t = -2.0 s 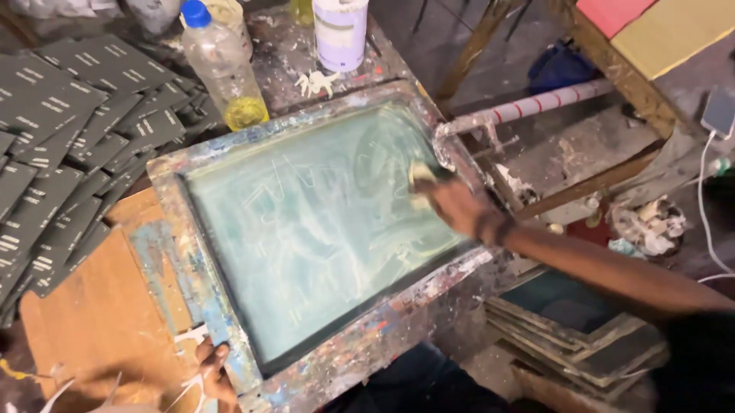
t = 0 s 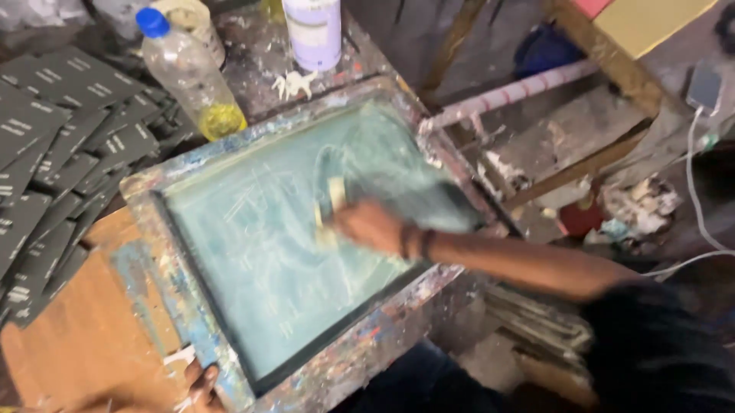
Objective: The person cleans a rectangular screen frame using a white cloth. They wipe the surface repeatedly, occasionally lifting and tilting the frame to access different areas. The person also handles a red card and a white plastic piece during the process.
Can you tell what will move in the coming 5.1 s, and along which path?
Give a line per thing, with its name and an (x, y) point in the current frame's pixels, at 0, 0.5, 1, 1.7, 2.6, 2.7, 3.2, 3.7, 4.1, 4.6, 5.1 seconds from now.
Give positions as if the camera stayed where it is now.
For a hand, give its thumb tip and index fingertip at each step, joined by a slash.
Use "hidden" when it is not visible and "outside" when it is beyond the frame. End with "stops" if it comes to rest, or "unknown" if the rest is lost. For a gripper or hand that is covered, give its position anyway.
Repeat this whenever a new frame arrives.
paint-stained screen frame with green mesh: hidden hidden hidden (347, 224) (326, 221) (322, 221) (319, 226) (356, 192) (358, 182) outside (734, 97)
crumpled white cloth: (331, 213) (423, 190) (366, 107) (202, 244) (412, 253) (437, 232) (462, 215) (463, 184) (379, 126) (636, 135) (697, 232)
right hand: (348, 225)/(332, 222) (436, 203)/(415, 189) (370, 119)/(367, 113) (219, 266)/(195, 256) (433, 262)/(419, 260) (460, 243)/(445, 239) (485, 226)/(469, 210) (467, 191)/(454, 167) (389, 129)/(380, 117) (658, 151)/(649, 145) (728, 237)/(720, 238)

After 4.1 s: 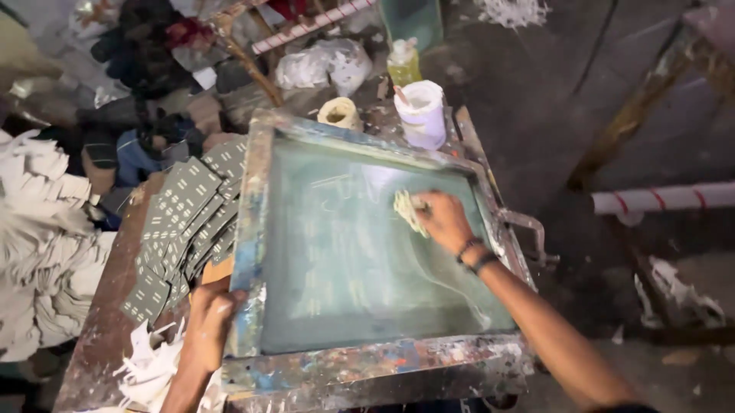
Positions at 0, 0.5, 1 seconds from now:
paint-stained screen frame with green mesh: (373, 247) (516, 269) (510, 276)
crumpled white cloth: (409, 211) (715, 301) outside
left hand: (226, 305)/(233, 292) (507, 165)/(476, 153) (527, 271)/(516, 214)
right hand: (416, 215)/(412, 205) outside/(727, 320) outside

